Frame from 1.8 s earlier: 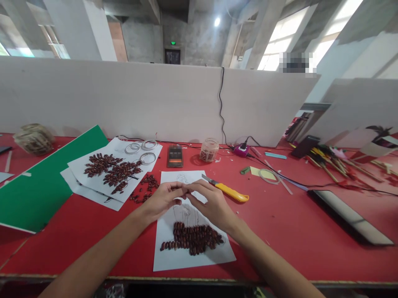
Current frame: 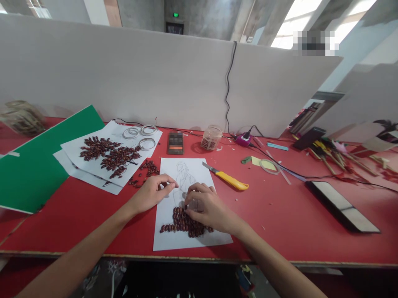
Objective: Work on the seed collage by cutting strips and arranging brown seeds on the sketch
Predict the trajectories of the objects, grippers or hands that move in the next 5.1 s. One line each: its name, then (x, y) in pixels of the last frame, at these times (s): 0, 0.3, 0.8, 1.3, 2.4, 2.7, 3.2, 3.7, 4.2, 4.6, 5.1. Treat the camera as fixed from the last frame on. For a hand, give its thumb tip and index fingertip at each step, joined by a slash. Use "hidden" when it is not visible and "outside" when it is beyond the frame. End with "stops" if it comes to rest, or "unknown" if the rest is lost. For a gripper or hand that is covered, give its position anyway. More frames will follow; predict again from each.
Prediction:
small brown seed: hidden hidden hidden hidden hidden hidden (191, 192) (191, 201) (187, 208) stops
left hand: (177, 183)/(178, 188) (176, 183)/(179, 187) (174, 184)/(176, 188) (172, 198)/(178, 199) (140, 181)/(147, 180) (143, 181)/(148, 183) (192, 191)/(191, 194) (181, 192)/(181, 192) (170, 187)/(173, 189) (169, 187)/(172, 188) (178, 211)/(187, 209)
right hand: (189, 210)/(186, 206) (189, 212)/(184, 207) (199, 211)/(183, 210) (201, 212)/(184, 208) (217, 208)/(207, 193) (218, 208)/(208, 195) (192, 195)/(186, 189) (192, 203)/(189, 201) (189, 210)/(187, 208) (192, 208)/(185, 207) (199, 217)/(187, 213)

